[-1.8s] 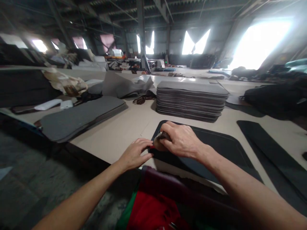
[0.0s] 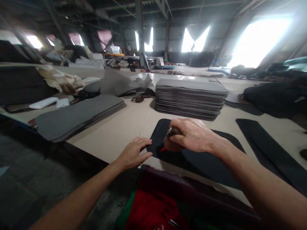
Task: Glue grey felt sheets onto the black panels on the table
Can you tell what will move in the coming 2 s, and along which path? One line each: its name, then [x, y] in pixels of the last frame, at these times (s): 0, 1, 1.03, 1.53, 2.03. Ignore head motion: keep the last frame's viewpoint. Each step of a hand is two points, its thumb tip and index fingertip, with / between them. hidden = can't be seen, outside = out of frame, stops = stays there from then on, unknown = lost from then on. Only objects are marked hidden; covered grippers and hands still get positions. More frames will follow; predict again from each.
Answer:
glue bottle with red nozzle: [173, 141] [172, 142] [172, 142] [206, 149] [268, 172]
right hand: [175, 135]/[174, 133] [176, 138]/[174, 134] [176, 138]/[174, 134] [207, 144]/[206, 141] [272, 165]/[268, 163]

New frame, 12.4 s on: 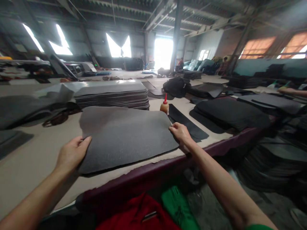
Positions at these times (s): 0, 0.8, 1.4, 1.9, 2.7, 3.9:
grey felt sheet: [126, 136] [136, 140] [140, 140] [141, 140] [140, 141] [128, 144]
left hand: [91, 138]/[88, 144] [94, 141]/[94, 146] [94, 144]/[93, 150] [97, 146]/[94, 149] [94, 148]/[93, 145] [161, 135]/[157, 125]
right hand: [170, 128]/[171, 130] [169, 131]/[171, 132] [169, 131]/[172, 132] [169, 131]/[172, 132] [169, 131]/[172, 132] [159, 125]/[156, 123]

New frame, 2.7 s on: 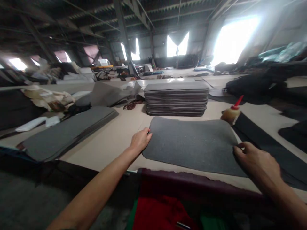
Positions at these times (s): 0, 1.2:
grey felt sheet: [191, 144] [177, 141]
left hand: [150, 134]/[150, 131] [224, 148]/[219, 132]
right hand: [235, 146]/[238, 148] [219, 134]/[213, 129]

